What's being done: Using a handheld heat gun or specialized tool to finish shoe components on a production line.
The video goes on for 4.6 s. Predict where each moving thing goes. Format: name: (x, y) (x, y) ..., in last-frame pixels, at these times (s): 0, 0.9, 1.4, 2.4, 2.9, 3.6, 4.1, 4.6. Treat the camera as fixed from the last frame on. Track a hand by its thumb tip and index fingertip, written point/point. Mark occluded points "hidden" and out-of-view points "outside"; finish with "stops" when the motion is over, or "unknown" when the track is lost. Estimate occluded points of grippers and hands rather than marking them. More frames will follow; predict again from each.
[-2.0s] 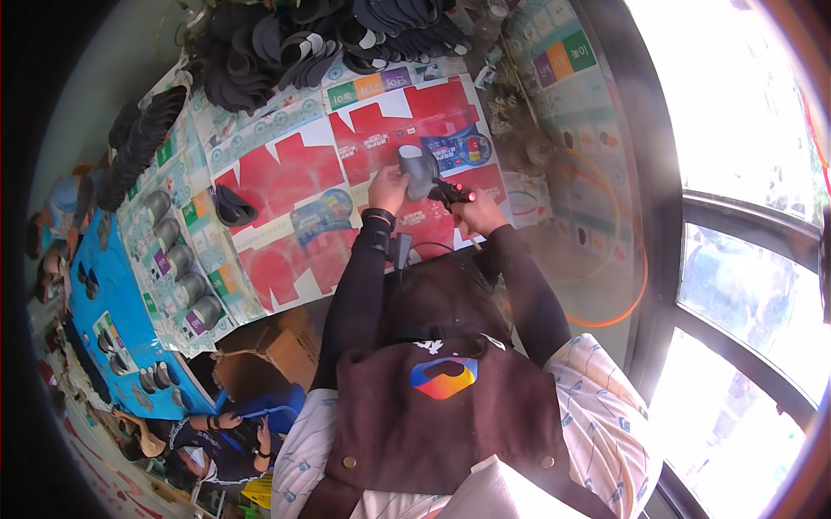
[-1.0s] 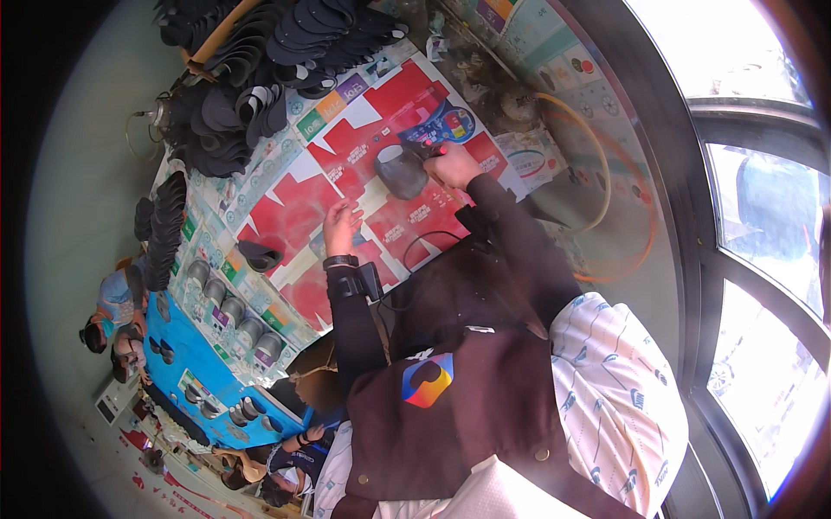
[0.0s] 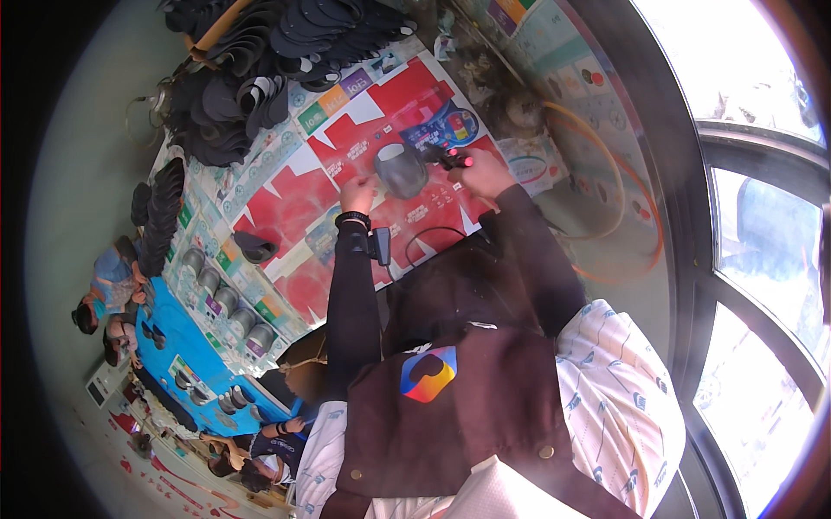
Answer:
black spray gun with hoses: (445, 157) (462, 146) (440, 179) (383, 219) (412, 234) (412, 212) (361, 212) (343, 209)
curved black shoe piece with white tip: (401, 170) (250, 286) (187, 284) (187, 292) stops
curved black shoe piece with white tip: (255, 247) (255, 247) (255, 247) (255, 247) (253, 243) (331, 265) (333, 218) (337, 215)
left hand: (373, 173)/(373, 177) (247, 301)/(242, 290) (194, 301)/(192, 298) (202, 280)/(207, 279) (261, 235)/(258, 241) (327, 247)/(321, 246) (343, 205)/(329, 201) (343, 206)/(339, 201)
right hand: (452, 169)/(453, 163) (469, 158)/(458, 152) (442, 186)/(436, 177) (390, 236)/(387, 221) (414, 248)/(411, 237) (418, 229)/(416, 211) (368, 224)/(372, 212) (345, 213)/(352, 207)

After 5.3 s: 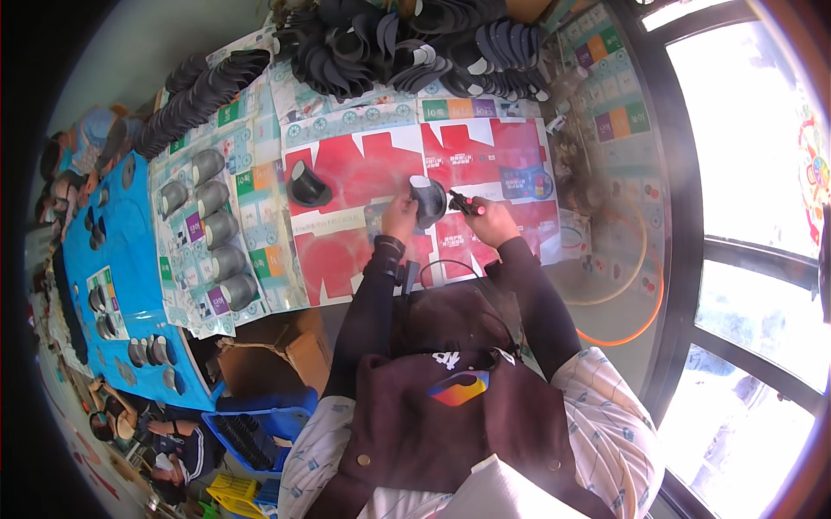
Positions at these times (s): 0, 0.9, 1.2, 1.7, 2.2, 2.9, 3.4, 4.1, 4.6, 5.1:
black spray gun with hoses: (465, 205) (455, 219) (465, 199) (460, 202) (458, 189) (458, 207) (480, 196) (527, 213) (490, 216) (486, 223)
curved black shoe piece with white tip: (427, 201) (428, 200) (428, 201) (426, 202) (430, 200) (430, 200) (430, 201) (328, 208) (174, 237) (176, 225)
left hand: (414, 198)/(409, 192) (408, 199)/(407, 195) (412, 198)/(409, 193) (407, 201)/(396, 196) (368, 208)/(364, 206) (369, 206)/(369, 205) (393, 194)/(390, 198) (304, 213)/(311, 207) (181, 249)/(179, 254) (189, 237)/(186, 239)
right hand: (467, 208)/(471, 205) (459, 223)/(461, 220) (471, 207)/(474, 203) (460, 212)/(457, 212) (460, 204)/(462, 210) (461, 217)/(462, 223) (486, 209)/(481, 200) (528, 224)/(521, 217) (495, 229)/(488, 219) (488, 237)/(482, 225)

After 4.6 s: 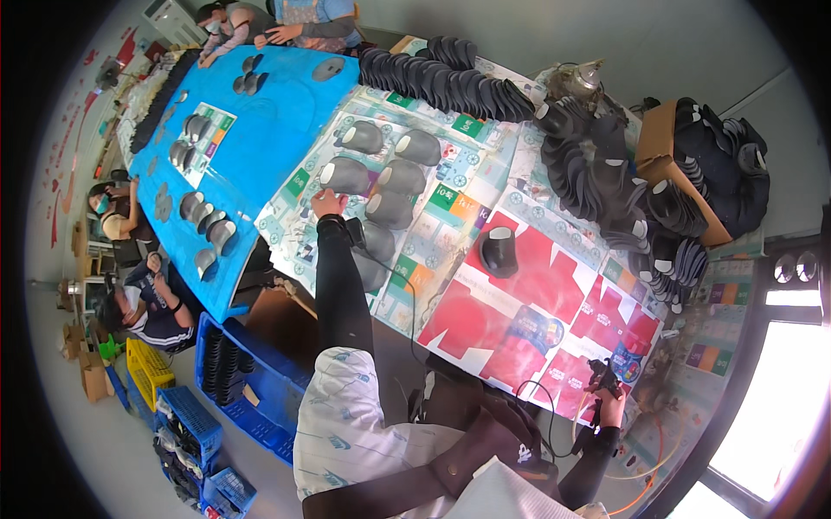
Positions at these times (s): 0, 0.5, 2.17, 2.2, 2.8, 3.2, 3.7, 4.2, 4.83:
black spray gun with hoses: (604, 379) (601, 383) (627, 416) (627, 417) (621, 412) (617, 413) (610, 418) (618, 418) (611, 420)
curved black shoe piece with white tip: (345, 175) (345, 162) (374, 176) stops
curved black shoe piece with white tip: (499, 252) (499, 252) (596, 380) (597, 382) (592, 383) (596, 386) (603, 390) (609, 393) (610, 394)
left hand: (330, 184)/(321, 186) (337, 178)/(332, 177) (590, 370)/(590, 358) (591, 371)/(591, 359) (584, 367)/(584, 358) (586, 371)/(587, 361) (592, 377)/(591, 368) stops
right hand: (601, 390)/(600, 380) (596, 393)/(596, 382) (623, 426)/(623, 420) (623, 427)/(623, 421) (620, 416)/(620, 413) (618, 418)/(617, 415) (611, 425)/(610, 420) (617, 423)/(615, 420) (609, 426)/(609, 421)

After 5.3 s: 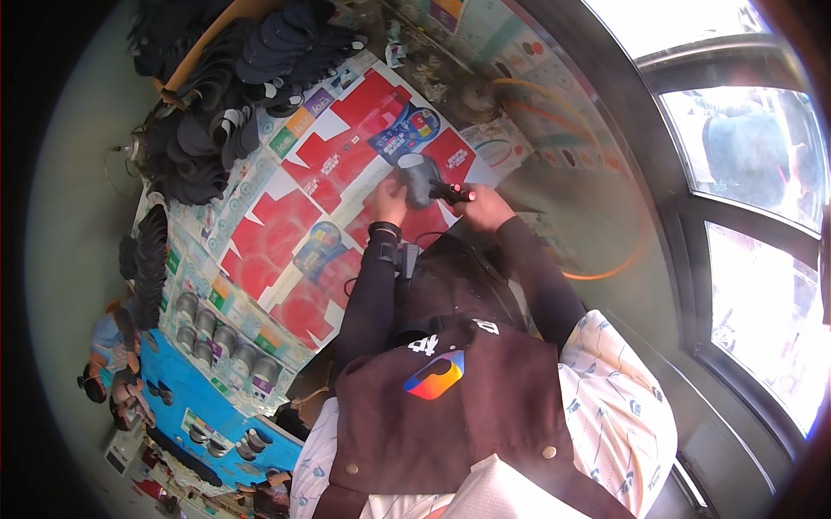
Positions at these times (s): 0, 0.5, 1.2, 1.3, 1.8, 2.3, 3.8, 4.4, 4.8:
black spray gun with hoses: (449, 193) (438, 171) (440, 174) (440, 186) (445, 191) (483, 165) (384, 237) (439, 285) (407, 260)
curved black shoe piece with white tip: (418, 179) (416, 181) (416, 181) (416, 181) (412, 182) (416, 183) (223, 374) stops
curved black shoe piece with white tip: hidden hidden hidden hidden hidden hidden hidden (172, 162) (228, 294)
small stack of black shoe pieces: hidden hidden hidden hidden hidden hidden hidden (164, 172) (225, 302)
left hand: (399, 184)/(389, 178) (350, 195)/(347, 187) (350, 197)/(352, 190) (353, 195)/(354, 189) (384, 182)/(382, 185) (389, 192)/(386, 194) (196, 239)/(196, 239) (179, 160)/(180, 167) (241, 279)/(237, 287)
right hand: (453, 201)/(452, 196) (448, 181)/(452, 189) (447, 183)/(448, 184) (451, 193)/(451, 193) (454, 199)/(453, 195) (487, 178)/(483, 170) (391, 252)/(385, 239) (445, 298)/(439, 283) (417, 276)/(408, 262)

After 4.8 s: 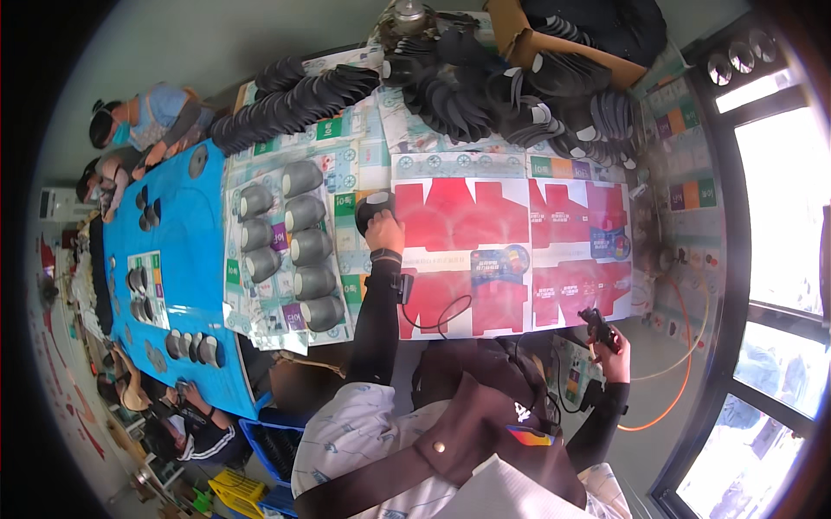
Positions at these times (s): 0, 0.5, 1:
black spray gun with hoses: (599, 328) (608, 326) (585, 298)
curved black shoe piece with white tip: (375, 211) (378, 215) (405, 353)
left hand: (405, 215)/(390, 215) (365, 216)/(356, 216) (398, 346)/(390, 339)
right hand: (598, 343)/(597, 330) (606, 338)/(606, 322) (585, 312)/(587, 294)

